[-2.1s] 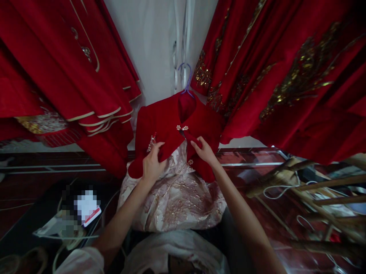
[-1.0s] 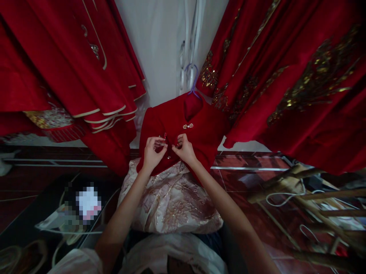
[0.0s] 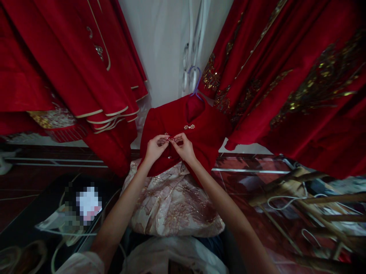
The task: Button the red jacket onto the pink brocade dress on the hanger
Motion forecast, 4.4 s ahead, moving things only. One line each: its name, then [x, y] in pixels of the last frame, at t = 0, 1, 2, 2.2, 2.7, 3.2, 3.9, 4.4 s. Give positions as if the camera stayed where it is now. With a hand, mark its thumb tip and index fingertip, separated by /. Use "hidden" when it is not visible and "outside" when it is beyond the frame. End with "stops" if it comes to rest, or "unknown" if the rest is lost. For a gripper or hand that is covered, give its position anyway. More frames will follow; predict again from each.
left hand: [168, 142]/[169, 138] [168, 142]/[168, 139] [169, 167]/[169, 164] [171, 166]/[173, 160] [169, 162]/[170, 160] [171, 163]/[171, 160] [170, 162]/[169, 159] [171, 163]/[171, 162]
right hand: [173, 141]/[175, 139] [174, 140]/[174, 140] [190, 166]/[190, 159] [186, 171]/[188, 162] [173, 163]/[177, 157] [174, 159]/[175, 158] [186, 150]/[185, 149] [176, 163]/[178, 160]

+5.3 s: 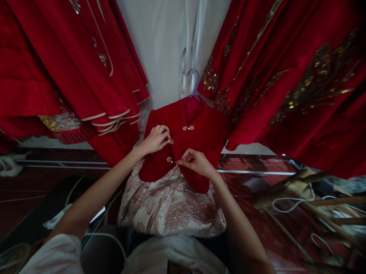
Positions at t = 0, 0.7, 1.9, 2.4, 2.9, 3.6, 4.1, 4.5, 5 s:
red jacket with floral clasps: [182, 139] [185, 140] [189, 118] [190, 119] [152, 144] stops
pink brocade dress: [173, 199] [173, 199] [173, 199] [173, 199] [181, 177] [179, 176] [178, 180] stops
left hand: [170, 141]/[170, 140] [191, 130]/[190, 128] unknown
right hand: [180, 163]/[184, 160] [185, 170]/[188, 165] [217, 110]/[218, 115] [218, 107]/[225, 116] [224, 116]/[226, 117] [235, 126]/[236, 128] [215, 141]/[218, 143] [223, 123]/[221, 124] [245, 126]/[247, 128]

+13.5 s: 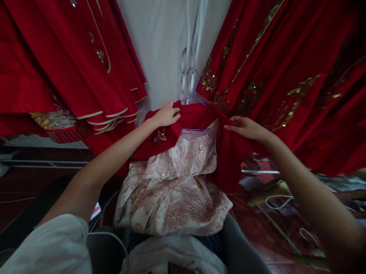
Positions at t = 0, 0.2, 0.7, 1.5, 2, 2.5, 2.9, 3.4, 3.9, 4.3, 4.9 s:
red jacket with floral clasps: [186, 122] [185, 122] [182, 130] [183, 132] [183, 133] [184, 134] [183, 135] [182, 134] [181, 135] stops
left hand: [179, 115]/[177, 115] [180, 121]/[177, 118] [179, 135]/[181, 129] [180, 134]/[177, 132] [183, 135]/[183, 134] [183, 136]/[185, 135] [170, 149]/[174, 140] [156, 146]/[157, 143] [181, 173]/[181, 156] [183, 172]/[184, 160] [161, 141]/[158, 136]
right hand: [225, 127]/[228, 125] [214, 122]/[219, 119] [184, 127]/[187, 125] [185, 133]/[186, 129] [186, 132]/[184, 127] [186, 133]/[184, 126] [190, 153]/[192, 144] [198, 157]/[196, 148] [197, 145]/[198, 144] [185, 144]/[187, 140] [174, 145]/[170, 139]

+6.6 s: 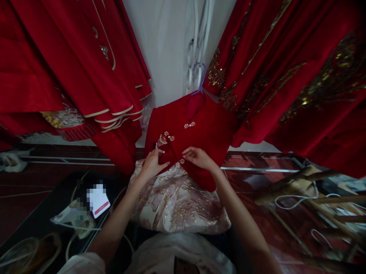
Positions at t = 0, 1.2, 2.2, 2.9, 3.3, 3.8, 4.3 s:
left hand: [169, 160]/[164, 153] [174, 164]/[170, 162] [173, 165]/[173, 162] [171, 161]/[172, 157] [173, 162]/[172, 161] [176, 163]/[174, 162] [172, 151]/[171, 149]
right hand: [183, 157]/[183, 154] [177, 161]/[176, 158] [177, 161]/[174, 160] [184, 157]/[180, 156] [190, 152]/[187, 151] [179, 162]/[182, 160] [180, 162]/[185, 161]

